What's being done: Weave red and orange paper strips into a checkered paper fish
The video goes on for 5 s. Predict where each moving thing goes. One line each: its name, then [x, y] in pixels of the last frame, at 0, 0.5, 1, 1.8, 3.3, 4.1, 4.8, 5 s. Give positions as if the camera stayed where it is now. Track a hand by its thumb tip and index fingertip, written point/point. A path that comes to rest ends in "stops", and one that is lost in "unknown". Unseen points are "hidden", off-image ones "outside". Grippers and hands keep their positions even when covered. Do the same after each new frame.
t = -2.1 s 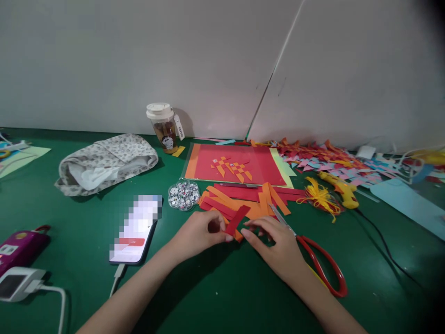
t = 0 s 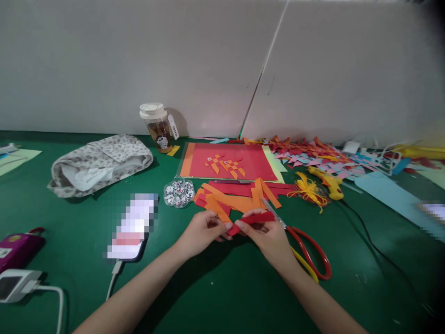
folded orange paper strip: [220, 212] [220, 214] [223, 211] [185, 188] [229, 216] [231, 213] [241, 219] [240, 219]
folded red paper strip: [253, 222] [251, 216] [257, 223] [219, 181] [252, 239] [250, 237] [252, 242] [252, 246]
folded red paper strip: hidden hidden hidden hidden [280, 193] [276, 205] [281, 203] [287, 201]
left hand: [236, 224]/[231, 227] [236, 230]/[232, 228] [238, 231]/[233, 226] [207, 195]/[202, 194] [233, 237]/[224, 222] [233, 236]/[222, 204] [231, 239]/[233, 200] [231, 241]/[231, 199]
right hand: [238, 222]/[244, 219] [238, 224]/[248, 206] [235, 227]/[241, 221] [233, 223]/[226, 209] [273, 198]/[276, 202] [261, 204]/[262, 205] [273, 209]/[285, 223] [261, 212]/[266, 210]

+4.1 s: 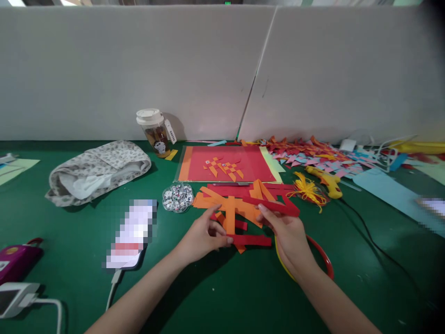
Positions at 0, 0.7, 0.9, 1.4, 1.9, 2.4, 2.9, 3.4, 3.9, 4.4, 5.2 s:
folded orange paper strip: [230, 216] [241, 222] [239, 222] [238, 223] [240, 226] [239, 227] [241, 228] [238, 229] [239, 230] [239, 228] [233, 229]
folded red paper strip: [250, 240] [252, 245] [252, 249] [251, 245] [253, 247] [253, 249] [253, 250] [251, 248] [251, 247] [251, 248] [253, 245]
folded red paper strip: [275, 207] [280, 204] [285, 202] [258, 210] [263, 217] [255, 213] [248, 217] [247, 223] [243, 224] [240, 223] [249, 230]
left hand: [233, 240]/[221, 207] [231, 243]/[231, 203] [231, 245]/[229, 202] [230, 241]/[238, 228] [232, 243]/[236, 237] [232, 242]/[238, 236] [231, 242]/[238, 238] [227, 241]/[234, 238] [225, 240]/[234, 238] [226, 238]/[236, 233] [233, 238]/[233, 218]
right hand: [260, 206]/[261, 207] [272, 211]/[284, 225] [260, 214]/[265, 212] [249, 215]/[254, 220] [263, 213]/[262, 217] [258, 217]/[257, 219] [253, 219]/[253, 221] [252, 225]/[253, 229] [249, 228]/[252, 231] [246, 230]/[243, 230] [244, 229]/[239, 227]

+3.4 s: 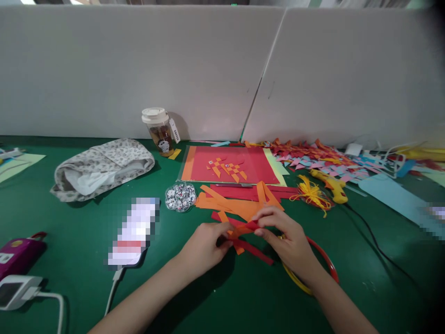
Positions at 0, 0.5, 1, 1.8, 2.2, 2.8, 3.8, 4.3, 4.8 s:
folded orange paper strip: [241, 231] [242, 232] [242, 230] [235, 231] [244, 225] [240, 223] [203, 185] [198, 183] [198, 184]
folded red paper strip: [254, 250] [254, 249] [254, 250] [256, 247] [259, 251] [250, 244] [231, 199] [225, 192] [227, 193]
folded red paper strip: [250, 225] [247, 226] [243, 225] [252, 232] [262, 235] [254, 236] [228, 191] [221, 184] [222, 185]
left hand: [229, 243]/[237, 239] [227, 242]/[237, 240] [228, 239]/[238, 235] [235, 240]/[236, 220] [236, 244]/[241, 224] [235, 240]/[235, 235] [214, 202]/[212, 205] [208, 198]/[206, 202] [210, 199]/[207, 202]
right hand: [256, 228]/[256, 231] [253, 230]/[255, 233] [249, 232]/[246, 232] [247, 231]/[242, 229] [246, 233]/[242, 231] [245, 232]/[241, 236] [256, 221]/[256, 213] [192, 295]/[185, 303] outside

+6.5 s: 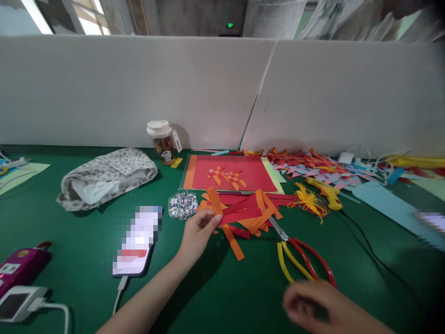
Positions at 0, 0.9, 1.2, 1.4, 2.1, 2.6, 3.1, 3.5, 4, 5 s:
folded orange paper strip: [215, 201] [205, 195] [229, 212] [235, 220] [246, 235] [247, 239] [246, 239] [246, 238] [243, 232] [249, 225]
folded red paper strip: [241, 215] [230, 206] [244, 228] [252, 245] [255, 270] [256, 274] [256, 272] [256, 265] [255, 267] [250, 265]
folded red paper strip: [238, 207] [228, 198] [243, 220] [252, 236] [258, 262] [259, 266] [260, 264] [258, 258] [255, 253] [254, 257]
folded red paper strip: [238, 232] [257, 215] [279, 208] [286, 208] [263, 221] [262, 225] [262, 225] [265, 242] [257, 230] [255, 245]
left hand: [222, 217]/[221, 219] [216, 211]/[213, 213] [226, 224]/[226, 228] [234, 235]/[233, 241] [240, 254]/[234, 259] [239, 259]/[235, 262] [241, 257]/[236, 261] [244, 252]/[237, 258] [240, 240]/[235, 250] [241, 241]/[241, 247]
right hand: [279, 292]/[277, 299] [258, 217]/[261, 222] [280, 206]/[283, 217] [285, 209]/[293, 226] [263, 217]/[260, 223] [262, 218]/[260, 226] [255, 223]/[258, 219] [252, 226]/[252, 224] [254, 226]/[257, 216] [245, 236]/[256, 234]

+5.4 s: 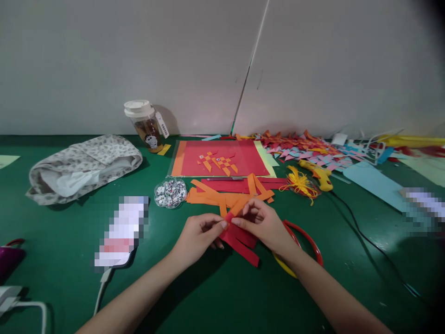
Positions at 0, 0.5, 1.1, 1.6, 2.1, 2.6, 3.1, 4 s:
folded red paper strip: [243, 237] [247, 241] [244, 243] [246, 243] [249, 236] [250, 240] [250, 246] [255, 246]
right hand: [234, 220]/[247, 216] [234, 218]/[241, 216] [233, 216]/[239, 216] [236, 219]/[250, 210] [235, 226]/[243, 197] [235, 226]/[243, 196] [235, 229]/[235, 205] [234, 226]/[236, 204]

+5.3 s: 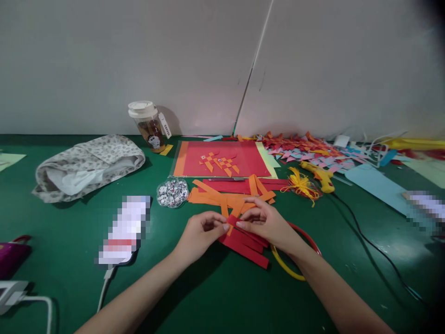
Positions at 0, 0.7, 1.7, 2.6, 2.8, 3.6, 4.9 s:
folded red paper strip: [252, 235] [247, 231] [245, 232] [245, 221] [244, 222] [247, 231] [255, 244]
right hand: [238, 224]/[240, 202] [237, 222]/[239, 196] [234, 226]/[235, 198] [236, 221]/[243, 190] [236, 223]/[242, 191] [237, 220]/[244, 188] [236, 225]/[238, 191]

